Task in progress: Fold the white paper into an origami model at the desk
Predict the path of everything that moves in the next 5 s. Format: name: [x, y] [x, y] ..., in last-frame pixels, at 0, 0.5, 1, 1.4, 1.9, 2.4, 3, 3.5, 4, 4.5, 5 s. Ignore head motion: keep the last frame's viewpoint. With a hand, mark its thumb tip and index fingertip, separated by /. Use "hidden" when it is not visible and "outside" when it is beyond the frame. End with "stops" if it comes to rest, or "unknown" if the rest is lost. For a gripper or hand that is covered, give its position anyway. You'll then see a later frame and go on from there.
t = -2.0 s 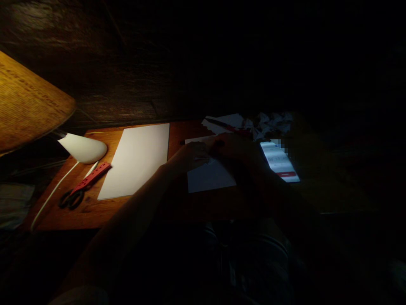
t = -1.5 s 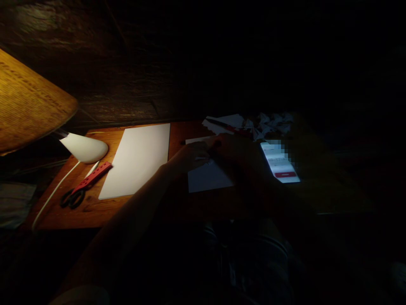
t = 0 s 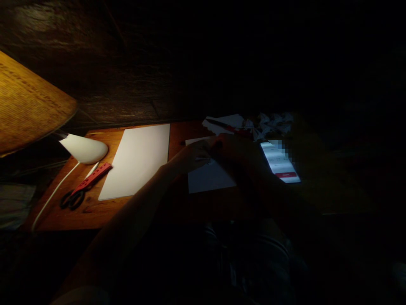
left hand: [207, 160]/[210, 161] [207, 160]/[210, 160] [207, 160]/[209, 160] [207, 161]/[209, 160] [206, 160]/[209, 160] [207, 161]/[209, 159] [211, 161]/[210, 159] [212, 160]/[212, 157] [204, 157]/[208, 153] [194, 160]/[194, 158] [194, 161]/[194, 158]
right hand: [213, 149]/[215, 150] [214, 148]/[213, 146] [214, 147]/[213, 145] [214, 147]/[213, 146] [215, 148]/[213, 145] [216, 147]/[214, 145] [213, 147]/[212, 146] [214, 145]/[213, 145] [209, 149]/[210, 144] [201, 150]/[202, 146] [196, 151]/[196, 150]

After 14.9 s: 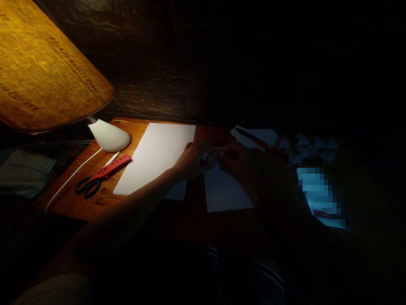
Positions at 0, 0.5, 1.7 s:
left hand: [212, 164]/[212, 156] [211, 156]/[211, 151] [214, 156]/[205, 160]
right hand: [219, 156]/[221, 156] [217, 158]/[222, 160] [212, 166]/[220, 168]

